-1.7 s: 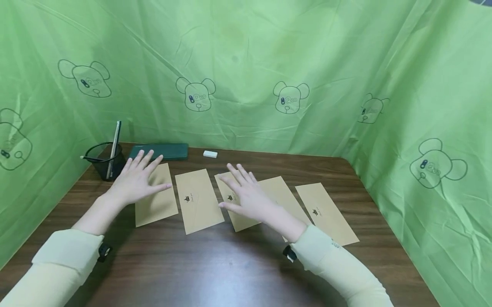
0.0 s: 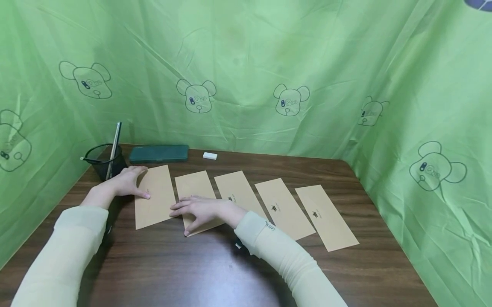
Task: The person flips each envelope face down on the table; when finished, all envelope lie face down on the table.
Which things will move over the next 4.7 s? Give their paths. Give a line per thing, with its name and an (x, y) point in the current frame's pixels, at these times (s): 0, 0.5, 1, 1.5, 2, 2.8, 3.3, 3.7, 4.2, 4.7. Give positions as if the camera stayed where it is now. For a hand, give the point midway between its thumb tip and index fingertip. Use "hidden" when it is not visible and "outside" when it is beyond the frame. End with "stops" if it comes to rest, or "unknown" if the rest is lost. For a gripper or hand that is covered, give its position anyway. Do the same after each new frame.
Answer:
left hand: (145, 183) (147, 179) (137, 168) (137, 163) (138, 161) (149, 161) (155, 174) (157, 176) (163, 173) (181, 178)

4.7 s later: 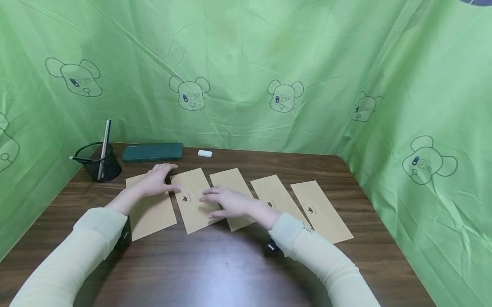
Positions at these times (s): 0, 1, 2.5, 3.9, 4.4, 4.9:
left hand: (176, 177) (175, 185) (174, 163) (187, 172) (189, 177) (191, 180)
right hand: (201, 210) (213, 221) (196, 207) (217, 218) stops

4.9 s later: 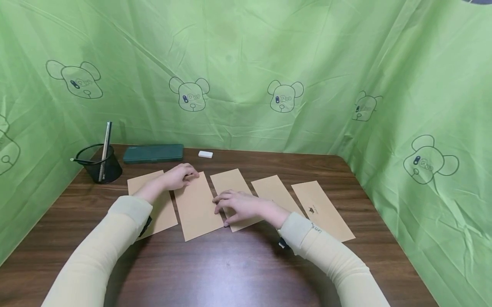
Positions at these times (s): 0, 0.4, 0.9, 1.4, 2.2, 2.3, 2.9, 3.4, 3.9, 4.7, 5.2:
left hand: (192, 181) (191, 182) (201, 176) (216, 178) (215, 184) (215, 184) (214, 184) (212, 181) (213, 181) (214, 178) (219, 171)
right hand: (218, 221) (219, 220) (229, 216) (250, 210) (255, 214) (255, 214) unknown

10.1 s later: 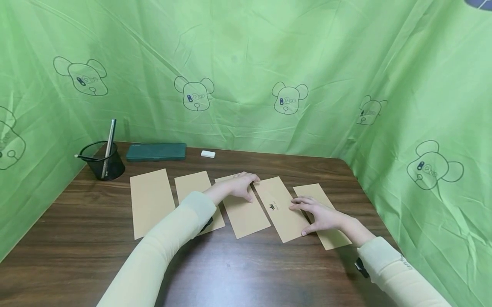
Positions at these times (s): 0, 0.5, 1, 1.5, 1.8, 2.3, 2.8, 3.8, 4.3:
brown paper envelope: (284, 208) (284, 209) (285, 207) (288, 202) (290, 198) (292, 192) (293, 195) (288, 207) (287, 211)
left hand: (256, 192) (256, 188) (260, 185) (264, 180) (267, 173) (272, 162) (273, 167) (266, 190) (264, 192)
right hand: (296, 223) (294, 222) (289, 216) (287, 203) (286, 198) (294, 188) (300, 187) (293, 207) (291, 210)

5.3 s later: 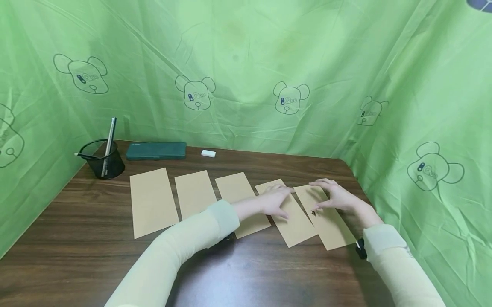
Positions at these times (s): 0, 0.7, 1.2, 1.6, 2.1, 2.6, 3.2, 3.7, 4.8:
left hand: (291, 205) (300, 211) (296, 207) (296, 206) (296, 202) (300, 195) (301, 192) (303, 189) (301, 187)
right hand: (313, 197) (319, 195) (318, 195) (318, 194) (321, 192) (321, 191) (316, 197) stops

